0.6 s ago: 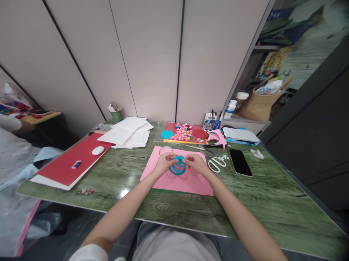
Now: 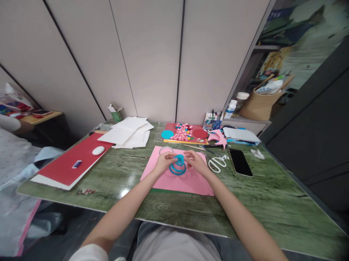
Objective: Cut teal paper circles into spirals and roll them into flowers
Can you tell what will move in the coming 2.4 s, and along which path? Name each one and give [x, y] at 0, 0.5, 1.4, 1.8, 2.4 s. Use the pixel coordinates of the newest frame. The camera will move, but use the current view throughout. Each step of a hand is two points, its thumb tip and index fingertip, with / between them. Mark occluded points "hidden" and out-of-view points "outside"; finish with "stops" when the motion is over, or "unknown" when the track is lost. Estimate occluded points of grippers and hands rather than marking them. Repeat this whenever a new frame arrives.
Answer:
right hand: [185, 158]/[184, 155] [183, 161]/[182, 163] [183, 161]/[179, 160] [182, 164]/[179, 163] [184, 161]/[183, 154]

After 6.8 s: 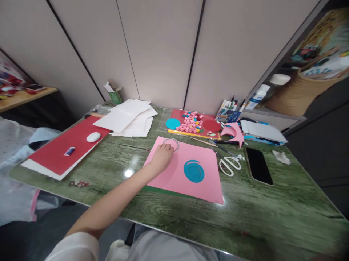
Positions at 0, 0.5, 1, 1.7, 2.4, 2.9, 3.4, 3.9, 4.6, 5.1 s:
thin white tape roll: [170, 145] [182, 147] [188, 151] [188, 157] [186, 158] [185, 156] [184, 156] [184, 157] [186, 158] [167, 147]
small piece of white tape: hidden hidden hidden hidden hidden hidden hidden hidden [198, 171] [210, 159]
left hand: [170, 152]/[172, 152] [180, 153]/[182, 149] [191, 163]/[190, 155] [193, 172]/[197, 164] [191, 171]/[195, 164] [190, 170]/[194, 162] [189, 169]/[193, 162] [190, 172]/[194, 164] [193, 177]/[197, 171] [174, 153]/[174, 144]

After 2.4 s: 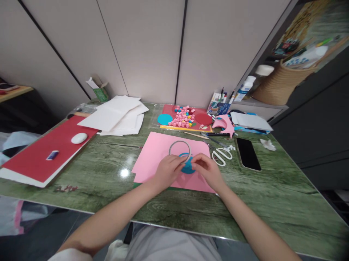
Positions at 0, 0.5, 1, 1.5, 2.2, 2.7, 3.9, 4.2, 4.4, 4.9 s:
thin white tape roll: [179, 152] [178, 151] [177, 150] [178, 151] [178, 152] [160, 143] stops
small piece of white tape: hidden hidden hidden hidden [191, 164] [202, 151] [188, 164] [197, 152] [188, 158] [187, 160]
left hand: [184, 165]/[188, 157] [183, 164]/[186, 156] [183, 163]/[186, 156] [183, 165]/[187, 157] [186, 170]/[190, 164] [166, 148]/[166, 139] [189, 166]/[189, 168] [180, 166]/[185, 167] [177, 167]/[184, 165] [178, 168]/[185, 163]
right hand: [193, 163]/[192, 163] [194, 162]/[190, 157] [196, 160]/[192, 157] [192, 163]/[190, 161] [192, 162]/[194, 164] [207, 150]/[203, 152] [191, 165]/[189, 166] [197, 153]/[197, 155] [189, 155]/[190, 158] [187, 158]/[189, 161]

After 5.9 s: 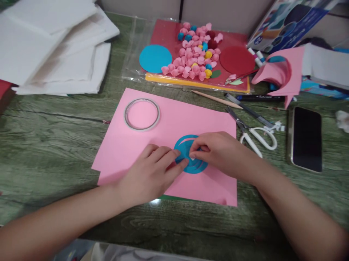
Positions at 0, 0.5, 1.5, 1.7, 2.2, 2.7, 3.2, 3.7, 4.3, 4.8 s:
left hand: [172, 170]/[188, 162] [178, 178]/[192, 162] [179, 178]/[192, 162] [179, 179]/[193, 161] [178, 191]/[195, 176] [178, 197]/[193, 180] [179, 190]/[189, 176] [178, 185]/[185, 175] [177, 186]/[185, 175] [176, 189]/[190, 177]
right hand: [194, 152]/[194, 159] [195, 152]/[194, 158] [201, 153]/[198, 142] [195, 155]/[194, 148] [191, 164]/[195, 160] [191, 170]/[197, 168] [191, 165]/[198, 162] [191, 168]/[197, 164] [190, 165]/[196, 160] [215, 140]/[213, 140]

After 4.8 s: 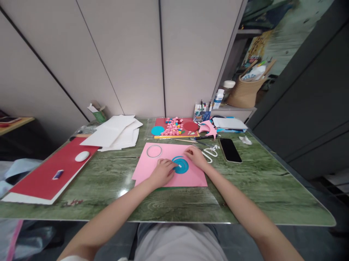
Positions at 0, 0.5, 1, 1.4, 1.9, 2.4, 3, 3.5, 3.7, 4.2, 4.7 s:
left hand: [173, 172]/[178, 166] [174, 174]/[181, 167] [170, 162]/[171, 152] [179, 163]/[179, 159] [179, 161]/[178, 164] [178, 159]/[178, 163] [178, 159]/[178, 162] stops
right hand: [185, 152]/[185, 153] [182, 157]/[181, 157] [184, 154]/[183, 154] [185, 148]/[185, 145] [182, 158]/[180, 153] [183, 158]/[180, 154] [184, 159]/[180, 154] [181, 157]/[180, 158] stops

